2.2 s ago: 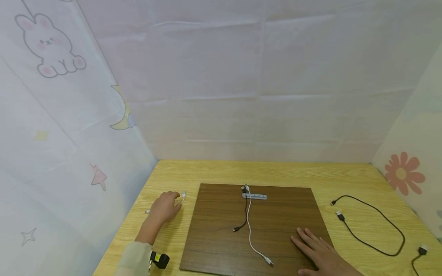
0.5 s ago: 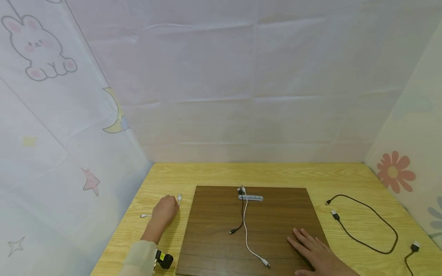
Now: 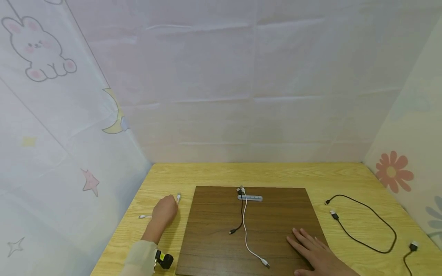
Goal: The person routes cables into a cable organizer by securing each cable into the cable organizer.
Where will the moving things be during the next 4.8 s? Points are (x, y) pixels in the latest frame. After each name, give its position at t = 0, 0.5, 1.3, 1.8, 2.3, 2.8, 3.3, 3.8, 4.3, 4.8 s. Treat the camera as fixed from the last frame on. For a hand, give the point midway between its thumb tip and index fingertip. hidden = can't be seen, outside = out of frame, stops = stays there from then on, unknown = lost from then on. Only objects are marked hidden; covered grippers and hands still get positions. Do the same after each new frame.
short white USB cable: (178, 202) (176, 199) (183, 193) (191, 192) (200, 195) (210, 196) (221, 196) (233, 201) (246, 205) (251, 204)
left hand: (177, 205) (176, 204) (184, 198) (192, 197) (202, 198) (212, 200) (223, 200) (235, 204) (248, 208) (254, 208)
right hand: (294, 255) (293, 255) (294, 255) (294, 254) (293, 255) (293, 255) (293, 255) (291, 237) (269, 207) (260, 200)

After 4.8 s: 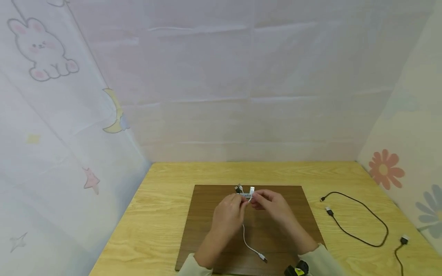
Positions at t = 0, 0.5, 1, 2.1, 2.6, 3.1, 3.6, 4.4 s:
left hand: (252, 204) (253, 209) (252, 214) (253, 222) (256, 223) (255, 222) (258, 223) (259, 224)
right hand: (257, 196) (256, 192) (255, 190) stops

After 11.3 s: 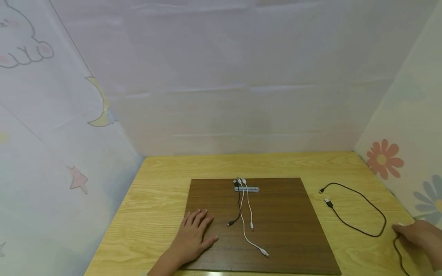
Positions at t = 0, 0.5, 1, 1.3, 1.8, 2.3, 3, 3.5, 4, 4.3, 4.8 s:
short black USB cable: hidden hidden (382, 219) (373, 211) (352, 199) (338, 195) (307, 191) (287, 194) (274, 195) (270, 195) (263, 197)

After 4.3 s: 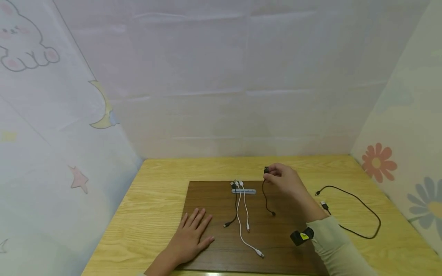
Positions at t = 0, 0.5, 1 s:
short black USB cable: (264, 195) (258, 198) (254, 199)
left hand: (217, 228) (217, 227) (229, 209)
right hand: (270, 174) (262, 175) (255, 176)

